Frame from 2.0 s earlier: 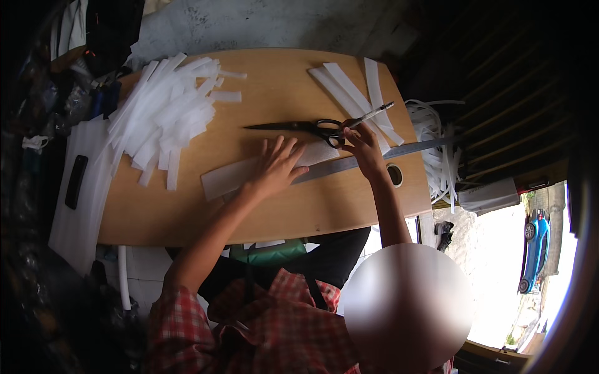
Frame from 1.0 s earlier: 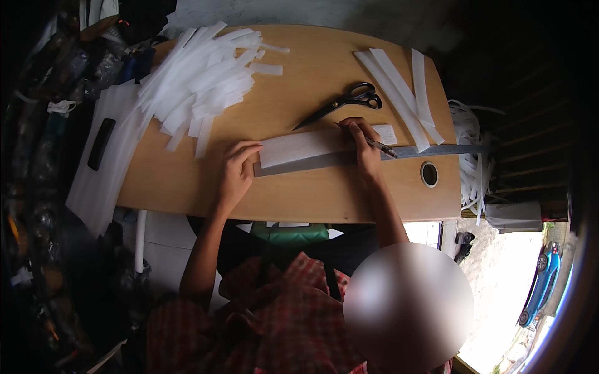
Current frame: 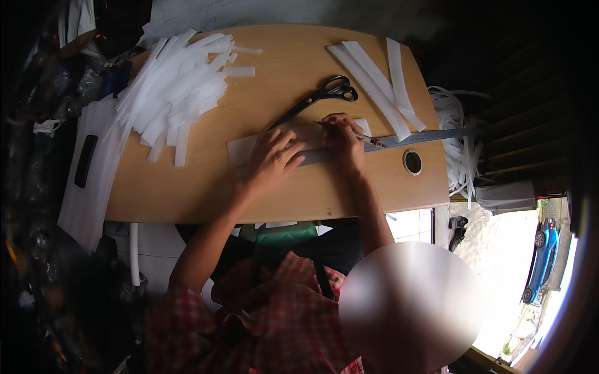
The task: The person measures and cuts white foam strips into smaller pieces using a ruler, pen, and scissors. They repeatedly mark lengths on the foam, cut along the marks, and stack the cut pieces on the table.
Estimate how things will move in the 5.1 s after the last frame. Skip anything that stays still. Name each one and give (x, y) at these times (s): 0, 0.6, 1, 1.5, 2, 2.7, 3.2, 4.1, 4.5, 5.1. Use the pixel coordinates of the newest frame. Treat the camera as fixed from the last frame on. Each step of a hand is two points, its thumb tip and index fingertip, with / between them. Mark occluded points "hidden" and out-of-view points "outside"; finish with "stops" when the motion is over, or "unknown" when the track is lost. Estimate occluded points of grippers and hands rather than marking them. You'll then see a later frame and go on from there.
large black scissors: (314, 97) (314, 97) (314, 97) (314, 97) (314, 97) (316, 98) (318, 98) (369, 187) (331, 220) (303, 237)
pen: (354, 135) (374, 140) (371, 141) (374, 145) (368, 133) (340, 111) stops
wide white foam strip: (299, 139) (300, 140) (300, 140) (300, 140) (304, 138) (283, 137) (215, 105) (217, 146) (243, 153) (258, 189)
left hand: (302, 158)/(302, 145) (306, 159)/(314, 146) (305, 159)/(311, 149) (304, 158)/(310, 148) (305, 157)/(315, 146) (286, 138)/(289, 124) (195, 111)/(192, 109) (213, 155)/(224, 134) (243, 169)/(251, 156) (265, 194)/(270, 182)
right hand: (337, 119)/(324, 124) (341, 129)/(344, 143) (334, 135)/(341, 146) (336, 132)/(342, 143) (347, 118)/(355, 110) (346, 88)/(333, 84) (331, 103)/(334, 88) (385, 219)/(366, 214) (338, 272)/(333, 244) (304, 288)/(307, 250)

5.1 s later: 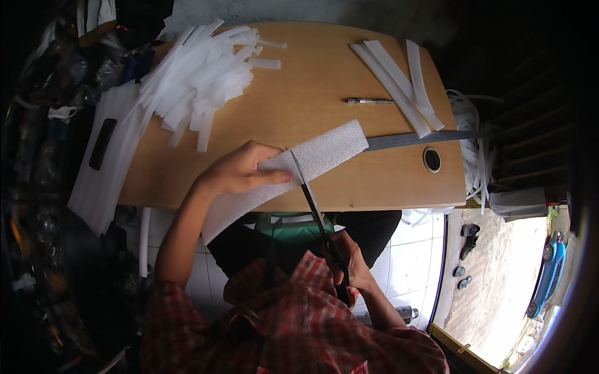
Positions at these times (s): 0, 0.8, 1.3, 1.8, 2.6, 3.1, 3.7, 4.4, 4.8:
large black scissors: (323, 229) (328, 222) (335, 179) (326, 199) (315, 213) (321, 212) (326, 211) (327, 204) (321, 206)
wide white foam strip: (284, 174) (261, 190) (299, 174) (258, 117) (285, 111) (295, 122) (313, 151) (314, 161) (303, 164)
left hand: (290, 179)/(295, 169) (299, 173)/(301, 169) (297, 137)/(295, 137) (253, 114)/(250, 101) (286, 116)/(275, 132) (293, 126)/(292, 136) (312, 150)/(310, 164) (310, 153)/(303, 168) (298, 140)/(298, 153)
right hand: (322, 281)/(326, 243) (328, 258)/(330, 243) (307, 219)/(324, 206) (330, 250)/(320, 226) (312, 269)/(320, 247) (313, 262)/(324, 245) (327, 252)/(326, 241) (329, 249)/(325, 231) (315, 250)/(324, 235)

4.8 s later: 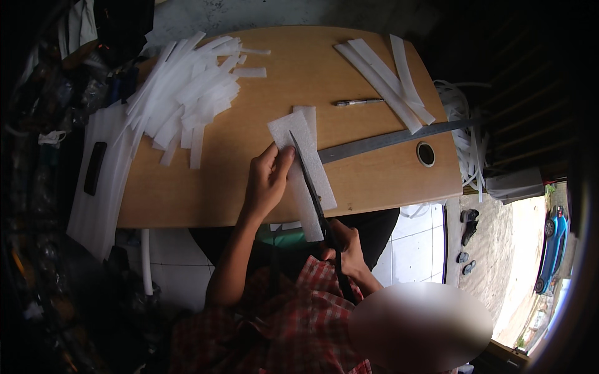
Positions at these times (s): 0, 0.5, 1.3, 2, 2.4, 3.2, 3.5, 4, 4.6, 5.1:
large black scissors: (320, 213) (321, 205) (370, 186) (394, 162) (399, 157) (356, 201) (331, 212) (325, 212) (327, 206) (331, 202)
wide white foam strip: (299, 174) (291, 186) (323, 174) (325, 170) (172, 78) (175, 73) stops
short white foam piece: (307, 122) (307, 122) (307, 122) (307, 122) (307, 122) (294, 112) (313, 127) (304, 132) (313, 158) (303, 171)
left hand: (292, 149)/(292, 162) (295, 162)/(293, 177) (324, 155)/(312, 154) (316, 177)/(334, 167) (194, 76)/(194, 57) (277, 119)/(279, 128) (300, 132)/(293, 144) (297, 142)/(296, 150) (310, 165)/(311, 170) (303, 173)/(300, 181)
right hand: (319, 257)/(325, 240) (335, 244)/(330, 237) (380, 231)/(363, 224) (400, 193)/(380, 193) (398, 186)/(376, 186) (367, 239)/(343, 224) (339, 259)/(337, 242) (327, 256)/(334, 245) (337, 248)/(333, 243) (333, 239)/(336, 236)

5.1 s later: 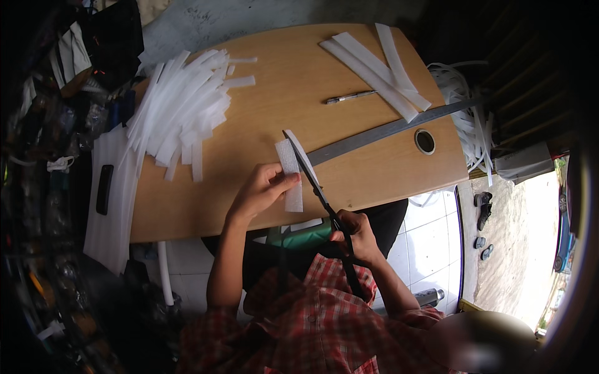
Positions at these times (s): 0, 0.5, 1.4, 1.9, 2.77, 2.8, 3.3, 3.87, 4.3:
large black scissors: (325, 202) (359, 175) (372, 158) (365, 136) (297, 62) (298, 61) (306, 62) stops
short white foam piece: (291, 175) (298, 159) (238, 112) (231, 104) (228, 115) stops
long white foam strip: (397, 68) (397, 68) (397, 68) (397, 68) (397, 68) (397, 68) (395, 64) (327, 70) (289, 139)
left hand: (297, 175)/(296, 184) (289, 151)/(281, 163) (230, 120)/(225, 109) (244, 114)/(242, 107) (260, 126)/(259, 125) (261, 127)/(259, 126) (261, 124)/(259, 125) (249, 289)/(333, 271) outside
right hand: (332, 238)/(339, 233) (368, 211)/(361, 209) (370, 183)/(366, 188) (354, 160)/(374, 162) (324, 75)/(325, 66) (326, 76)/(326, 66) (392, 79)/(406, 72) (384, 91)/(384, 71) (346, 128)/(337, 111)

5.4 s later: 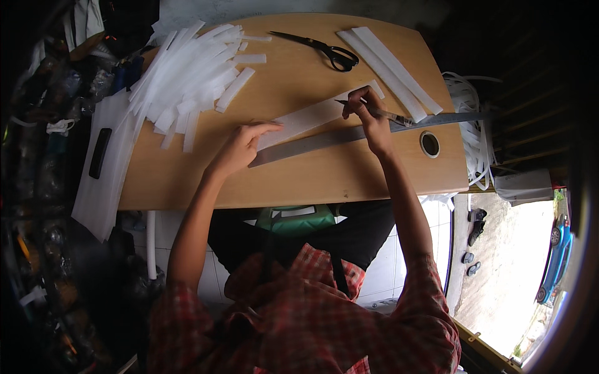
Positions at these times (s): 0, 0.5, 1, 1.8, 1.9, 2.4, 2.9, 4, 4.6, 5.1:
large black scissors: (320, 46) (320, 46) (320, 46) (320, 46) (320, 46) (320, 46) (320, 46) (357, 53) (378, 159) (379, 175)
pen: (376, 111) (377, 105) (378, 114) (372, 126) (373, 126) (373, 127) (335, 83) stops
long white foam strip: (319, 114) (317, 125) stops
left hand: (260, 135)/(281, 127) (286, 138)/(293, 130) (311, 146)/(327, 130) (309, 148)/(327, 132) (309, 148)/(327, 131) (310, 147)/(327, 130) (313, 147)/(329, 131) (313, 139)/(314, 127) outside (340, 105)/(337, 99)
right hand: (350, 97)/(352, 102) (353, 92)/(344, 107) (345, 106)/(348, 116) (345, 117)/(349, 122) (345, 117)/(352, 126) (346, 115)/(353, 125) (347, 86)/(352, 84) (368, 83)/(365, 81) (405, 207)/(380, 185) (392, 218)/(376, 199)

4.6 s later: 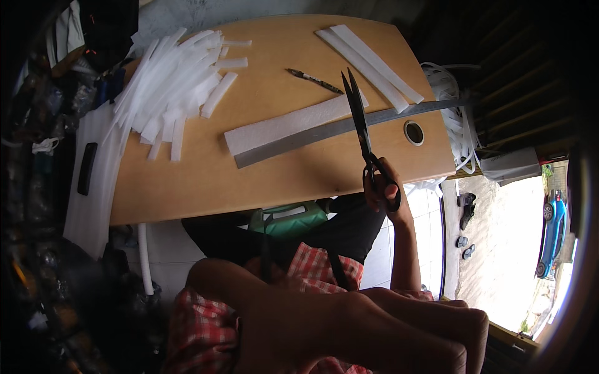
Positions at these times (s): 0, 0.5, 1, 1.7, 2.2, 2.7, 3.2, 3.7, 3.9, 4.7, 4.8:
large black scissors: (366, 150) (368, 166) (362, 182) (341, 173) (330, 176) (320, 186) (311, 199) (310, 199) (312, 199) (311, 192) (311, 190)
long white foam strip: (297, 122) (297, 122) (295, 107) (308, 118) (271, 149) (246, 100) (256, 103) (259, 104) (261, 104) (271, 104) (277, 109)
left hand: outside (324, 102)/(321, 96) (306, 98)/(301, 91) (307, 116)/(301, 108) (298, 125)/(290, 119) (204, 61)/(205, 67) (219, 55)/(215, 60) (223, 57)/(218, 62) (227, 57)/(225, 65) (275, 116)/(270, 134) (278, 119)/(276, 136)
right hand: (397, 194)/(369, 176) (386, 206)/(366, 191) (372, 222)/(360, 200) (343, 229)/(347, 201) (337, 221)/(340, 207) (341, 234)/(326, 210) (330, 257)/(329, 229) (335, 254)/(329, 232) (322, 250)/(328, 228) (310, 246)/(324, 228) (318, 245)/(324, 227)

